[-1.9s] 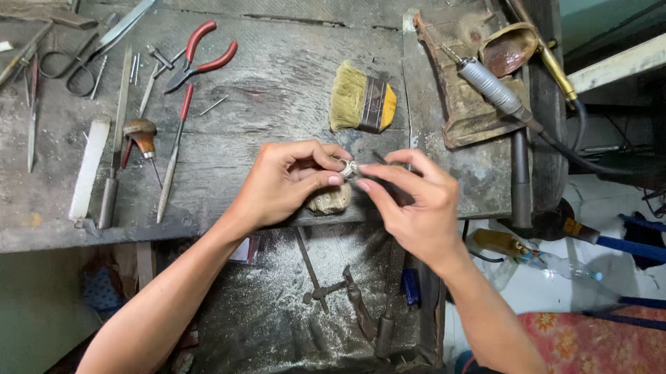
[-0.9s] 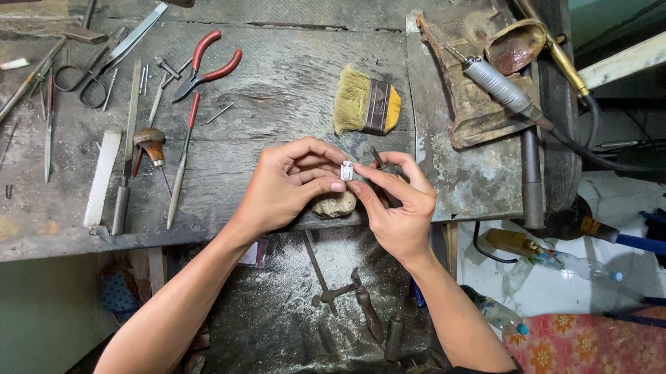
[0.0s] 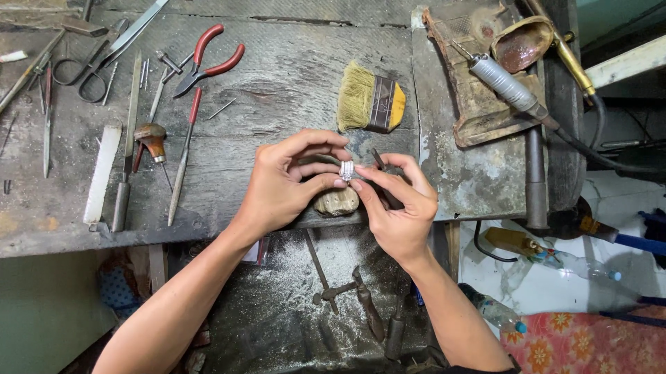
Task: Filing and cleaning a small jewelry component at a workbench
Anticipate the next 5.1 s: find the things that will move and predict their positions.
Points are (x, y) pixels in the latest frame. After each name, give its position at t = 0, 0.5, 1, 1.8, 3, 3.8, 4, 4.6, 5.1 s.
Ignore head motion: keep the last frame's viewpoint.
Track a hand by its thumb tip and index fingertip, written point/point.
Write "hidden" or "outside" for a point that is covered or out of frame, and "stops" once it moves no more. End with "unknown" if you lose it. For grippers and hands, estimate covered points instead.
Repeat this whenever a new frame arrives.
small silver ring: (347, 170) (346, 173) (343, 173) (349, 164) (359, 182) stops
scraper with thick dark handle: (388, 185) (385, 185) (384, 182) (384, 182) (392, 210) hidden hidden hidden hidden
left hand: (349, 181)/(345, 145) (348, 177)/(346, 141) (354, 179)/(351, 163) (350, 180)/(352, 150) (354, 185)/(357, 180) (352, 187)/(350, 188) stops
right hand: (359, 175)/(358, 167) (357, 178)/(355, 175) (360, 176)/(356, 170) (357, 167)/(359, 156) (376, 194)/(370, 190) (370, 199)/(371, 200) (369, 195)/(366, 195) (370, 197)/(361, 189) (369, 198)/(360, 190)

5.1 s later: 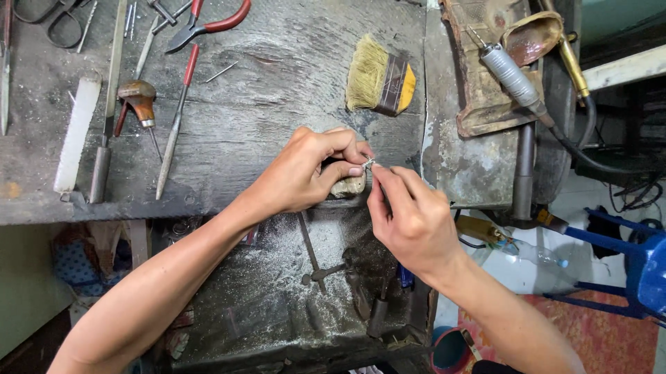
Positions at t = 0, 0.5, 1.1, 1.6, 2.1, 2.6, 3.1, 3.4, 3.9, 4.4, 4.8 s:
scraper with thick dark handle: hidden hidden (409, 182) (413, 183) (411, 187) (423, 187) (412, 179) (411, 177) (433, 180) (422, 178) (409, 190)
left hand: (364, 168)/(358, 169) (363, 167)/(358, 166) (363, 168)/(370, 160) (365, 163)/(375, 155) (365, 162)/(376, 157) (371, 169)/(380, 155) (371, 149)/(385, 146) (368, 171)/(379, 146) (370, 166)/(386, 140) (361, 163)/(370, 136) (375, 178)/(378, 153)
right hand: (380, 180)/(372, 172) (380, 178)/(375, 172) (387, 171)/(383, 163) (391, 170)/(382, 164) (390, 170)/(380, 175) (405, 176)/(409, 148) (382, 161)/(389, 155) (382, 160)/(388, 154) (411, 167)/(417, 151) (405, 168)/(420, 130) (395, 179)/(395, 160)

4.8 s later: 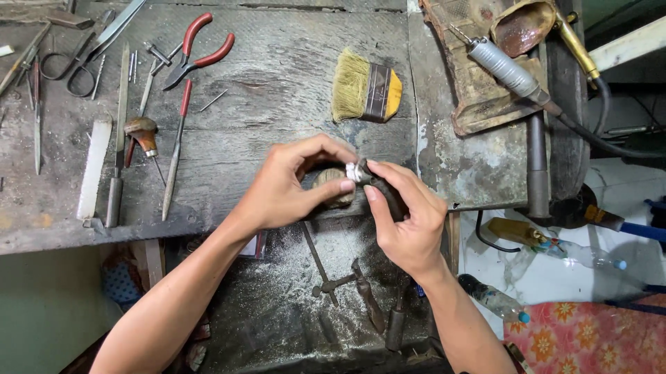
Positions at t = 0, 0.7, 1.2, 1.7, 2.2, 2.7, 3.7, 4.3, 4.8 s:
scraper with thick dark handle: (386, 194) (386, 203) (385, 203) (386, 203) (388, 199) (390, 200) (390, 205) (390, 200) (413, 194)
left hand: (354, 186)/(355, 161) (349, 185)/(345, 176) (347, 184)/(346, 177) (347, 187)/(345, 176) (350, 183)/(356, 165) (356, 187)/(369, 164) (360, 188)/(359, 163) stops
right hand: (372, 185)/(369, 166) (364, 189)/(360, 183) (361, 186)/(356, 185) (360, 186)/(355, 186) (366, 183)/(374, 164) (366, 184)/(373, 175) (366, 186)/(369, 179) (364, 181)/(369, 176) (392, 169)/(381, 162)

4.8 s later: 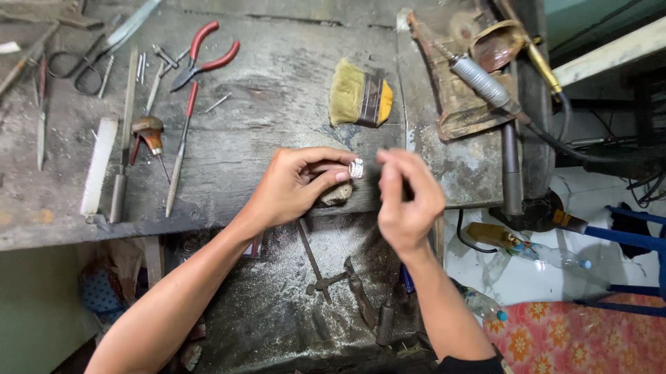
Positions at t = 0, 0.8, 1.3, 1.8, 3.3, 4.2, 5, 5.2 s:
small silver ring: (356, 168) (279, 242) (280, 268) (285, 277) (274, 283) (230, 259) (350, 183) (348, 188)
scraper with thick dark handle: (405, 189) (284, 96) stops
yellow stub-handled brush: (361, 96) (348, 91) (382, 228) (334, 259) (420, 150) (392, 76) stops
red-handled needle file: (181, 149) (181, 149) (181, 149) (181, 149) (181, 149) (193, 164) (393, 252) (384, 257)
left hand: (345, 176)/(354, 160) (274, 248)/(264, 210) (289, 280)/(287, 254) (276, 275)/(292, 281) (279, 285)/(275, 301) (220, 271)/(217, 234) (346, 191)/(351, 169) (344, 193)/(351, 182)
right hand: (387, 166)/(376, 160) (332, 108)/(365, 72) (379, 265)/(425, 242) (332, 280)/(338, 265) (413, 173)/(436, 160) (210, 146)/(204, 147) (400, 278)/(400, 258) (395, 274)/(391, 258)

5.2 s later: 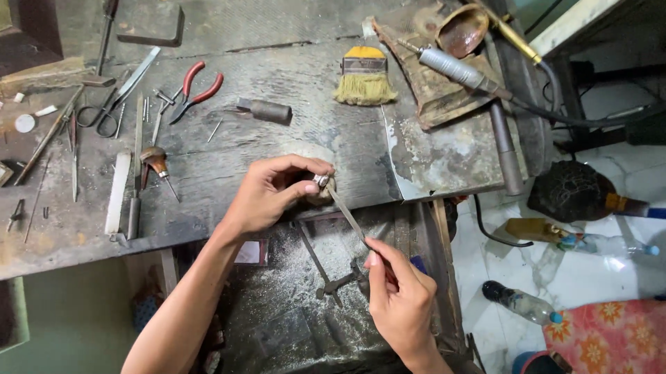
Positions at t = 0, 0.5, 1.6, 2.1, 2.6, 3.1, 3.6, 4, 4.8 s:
red-handled needle file: (367, 243) (363, 233) (336, 185) (337, 190) (349, 219) (357, 243) (353, 215) (356, 222) (364, 239)
left hand: (318, 185)/(324, 174) (328, 181)/(332, 179) (320, 181)/(308, 142) (321, 181)/(308, 147) (322, 181)/(309, 153) (322, 183)/(310, 153) (325, 186)/(312, 155) (322, 184)/(310, 154) (324, 182)/(305, 158)
right hand: (375, 256)/(369, 241) (364, 249)/(363, 230) (344, 203)/(334, 190) (343, 207)/(332, 196) (350, 231)/(347, 211) (355, 255)/(352, 238) (361, 230)/(350, 218) (361, 239)/(353, 225) (365, 251)/(365, 232)

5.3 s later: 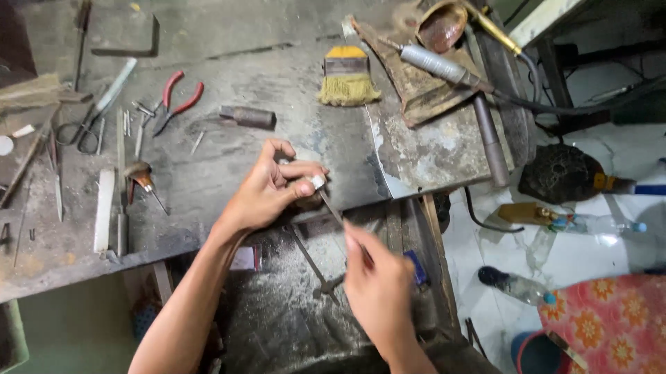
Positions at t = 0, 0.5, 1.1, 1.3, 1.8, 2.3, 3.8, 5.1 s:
red-handled needle file: (347, 229) (323, 193) (346, 236) (322, 196) (321, 193) (336, 216) (324, 196) (323, 192)
right hand: (346, 239)/(344, 221) (331, 204)/(323, 193) (350, 249)/(344, 230) (329, 205)/(319, 196) (328, 199)/(317, 191) (344, 230)/(334, 212) (327, 201)/(325, 188) (327, 204)/(324, 184)

